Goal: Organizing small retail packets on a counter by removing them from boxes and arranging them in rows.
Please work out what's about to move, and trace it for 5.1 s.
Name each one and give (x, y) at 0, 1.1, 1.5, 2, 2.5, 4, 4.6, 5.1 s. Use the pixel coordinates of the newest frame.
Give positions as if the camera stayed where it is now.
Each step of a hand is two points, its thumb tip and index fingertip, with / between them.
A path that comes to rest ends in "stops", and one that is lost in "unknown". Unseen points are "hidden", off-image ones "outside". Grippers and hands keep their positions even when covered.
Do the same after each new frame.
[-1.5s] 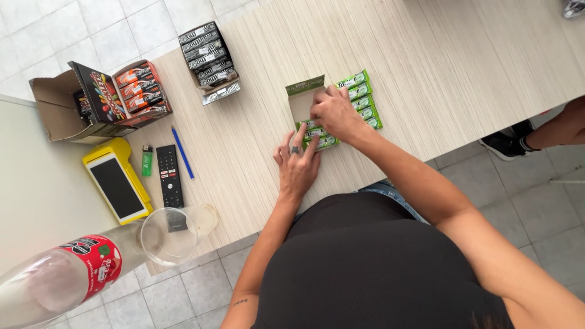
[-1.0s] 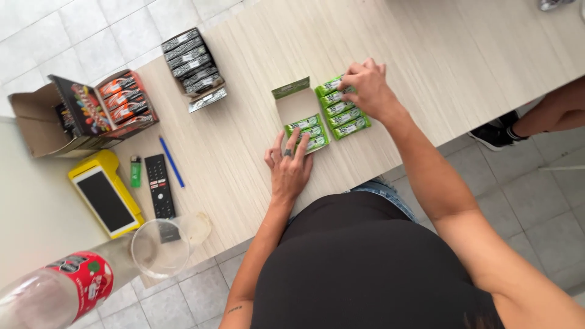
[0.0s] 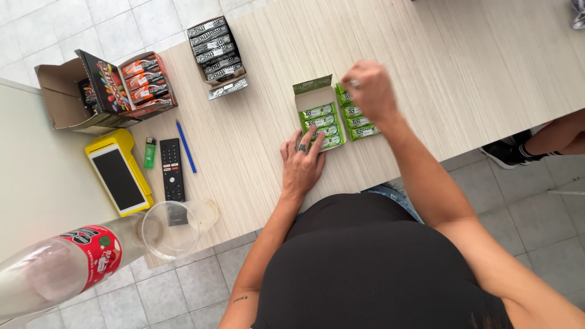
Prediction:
green gum packet: (351, 86) (314, 99) stops
green gum packet: hidden (350, 72) (348, 72) (329, 126) (327, 140) stops
green gum packet: hidden hidden hidden hidden hidden (356, 83) (357, 74) (322, 118)
left hand: (323, 151)/(323, 134) (323, 151)/(323, 132) (324, 149)/(314, 126) (326, 151)/(307, 122) (321, 151)/(326, 145) (319, 145)/(326, 135) (322, 146)/(321, 138) (324, 147)/(322, 131)
right hand: (340, 83)/(343, 84) (330, 89)/(331, 91) (352, 74)/(348, 67) (334, 128)/(333, 125) (331, 132)/(335, 131) (333, 110)/(334, 109) (358, 75)/(362, 70) (327, 107)/(328, 108)

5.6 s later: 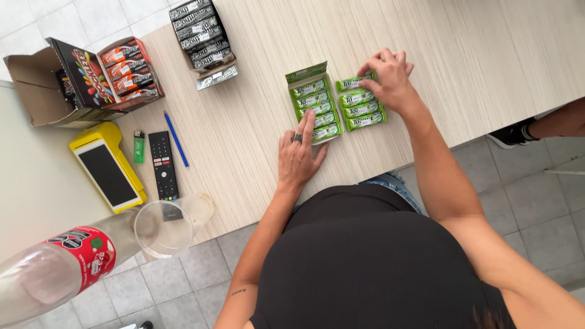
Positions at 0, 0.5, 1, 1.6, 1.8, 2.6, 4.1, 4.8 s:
green gum packet: (355, 82) (313, 99) stops
green gum packet: hidden hidden (359, 97) (356, 72) (311, 87) stops
green gum packet: hidden hidden hidden (360, 96) (360, 97) (358, 99) (324, 135) (324, 135)
green gum packet: hidden hidden hidden hidden hidden hidden (362, 108) (320, 123)
left hand: (326, 144)/(312, 114) (324, 144)/(310, 114) (322, 142)/(309, 114) (322, 142)/(304, 116) (322, 142)/(304, 117) (320, 146)/(302, 115) (316, 144)/(320, 142) (317, 145)/(321, 142)
right hand: (358, 86)/(361, 78) (318, 94)/(316, 91) (361, 91)/(361, 83) (367, 74)/(368, 70) (325, 82)/(322, 78) (351, 90)/(347, 84) (360, 106)/(364, 102) (326, 118)/(326, 115)

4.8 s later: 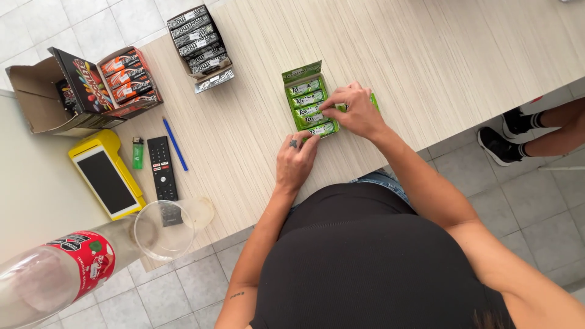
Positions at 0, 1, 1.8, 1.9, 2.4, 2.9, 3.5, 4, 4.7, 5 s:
green gum display box: (309, 101) (310, 102) (310, 102) (310, 103) (310, 103) (311, 103) (309, 100) (311, 100) (298, 117) (264, 141)
green gum packet: hidden hidden (358, 115) (359, 104) (308, 99) (308, 98) (308, 98) (308, 98) hidden hidden
green gum packet: hidden hidden hidden (353, 116) (353, 116) (366, 99) (305, 89) (305, 86) hidden hidden
left hand: (314, 140)/(317, 137) (318, 142)/(307, 121) (322, 145)/(306, 114) (321, 144)/(304, 112) (320, 140)/(292, 112) (326, 144)/(311, 111) (335, 134)/(311, 101) (314, 119)/(273, 92) (287, 154)/(250, 121) (281, 169)/(224, 153)
right hand: (321, 114)/(321, 111) (325, 104)/(324, 98) (368, 119)/(368, 107) (368, 109)/(369, 101) (316, 88)/(318, 80) (362, 107)/(362, 97) (306, 87)/(308, 91) (337, 100)/(330, 78) (324, 125)/(285, 94) (290, 137)/(247, 138)

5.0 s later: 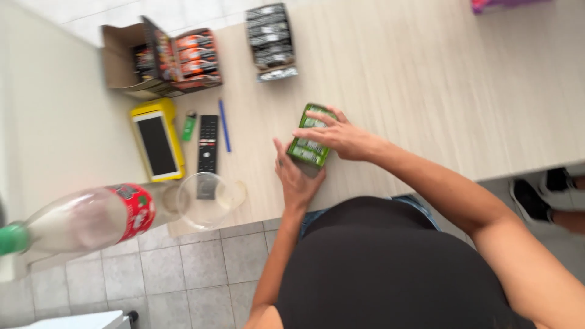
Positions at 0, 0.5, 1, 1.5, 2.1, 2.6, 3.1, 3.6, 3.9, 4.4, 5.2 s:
green gum display box: (313, 138) (248, 120) (240, 89) (237, 55) (227, 47) (233, 50) stops
orange gum display box: (197, 60) (197, 60) (197, 60) (197, 60) (197, 60) (197, 61) (191, 75) (201, 105) (210, 100) (396, 96) (364, 121)
left hand: (323, 168)/(274, 140) (272, 143)/(213, 140) (258, 115)/(202, 104) (259, 81)/(202, 71) (248, 69)/(190, 75) (199, 87)/(197, 78) (184, 102)/(188, 92) (204, 129)/(202, 120) (259, 119)/(240, 117) (355, 98)/(356, 99) (353, 134)/(350, 121)
right hand: (337, 140)/(299, 132) (304, 84)/(293, 51) (299, 57)/(297, 53) (301, 62)/(297, 56) (286, 59)/(275, 28) (306, 75)/(305, 45) (295, 98)/(290, 91) (213, 99)/(212, 108) (233, 97)/(226, 100) (443, 100)/(424, 97) (404, 149)/(402, 147)

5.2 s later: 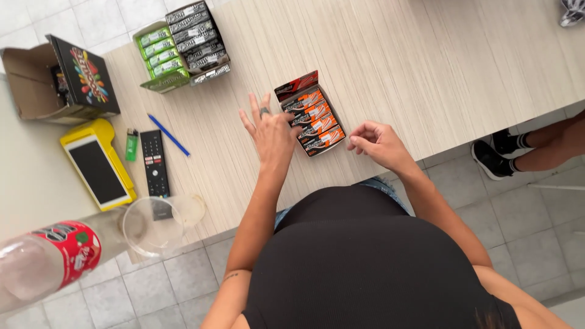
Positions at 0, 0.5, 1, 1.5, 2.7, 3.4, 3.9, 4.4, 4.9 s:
orange and black gum packet: (310, 114) (350, 91) (354, 69) (355, 59) stops
orange and black gum packet: hidden hidden (311, 119) (356, 89) (356, 76) stops
orange and black gum packet: hidden hidden hidden hidden (327, 129) (359, 95) (359, 91) stops
orange and black gum packet: hidden hidden hidden hidden hidden hidden (305, 98) (353, 118) (363, 103)
left hand: (299, 131)/(293, 118) (319, 133)/(300, 98) (307, 140)/(299, 112) (327, 114)/(315, 94) (324, 139)/(317, 134) (303, 109)/(301, 98) (304, 107)/(299, 95) (356, 124)/(349, 116) (308, 120)/(299, 91)
right hand: (350, 140)/(349, 138) (362, 91)/(369, 67) (362, 69)/(366, 57) (370, 82)/(375, 73) (369, 65)/(376, 70) (370, 90)/(378, 78) (368, 85)/(374, 83) (355, 116)/(360, 100) (374, 93)/(381, 92)

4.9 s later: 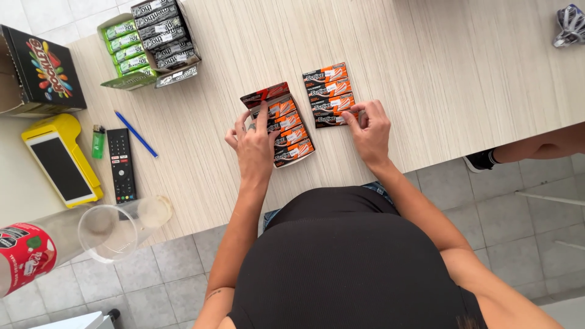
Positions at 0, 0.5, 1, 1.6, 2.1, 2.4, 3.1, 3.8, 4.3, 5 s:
orange and black gum packet: hidden (275, 110) (310, 131) (323, 75) stops
orange and black gum packet: hidden hidden hidden (286, 137) (313, 132) (331, 90) stops
orange and black gum packet: hidden hidden hidden hidden hidden (287, 137) (297, 152) (336, 112) stops
left hand: (276, 133)/(266, 104) (277, 136)/(276, 110) (310, 141)/(303, 121) (276, 150)/(277, 125) (311, 142)/(306, 124) (287, 159)/(289, 131) (289, 163)/(294, 142) (292, 150)/(290, 140) (276, 142)/(274, 130) (276, 137)/(270, 123)
right hand: (345, 111)/(353, 110) (343, 112)/(350, 114) (322, 128)/(321, 120) (337, 66)/(339, 61) (327, 128)/(330, 111) (349, 88)/(356, 75) (342, 90)/(351, 83) (354, 110)/(360, 100) (349, 106)/(354, 99) (351, 105)/(353, 104)

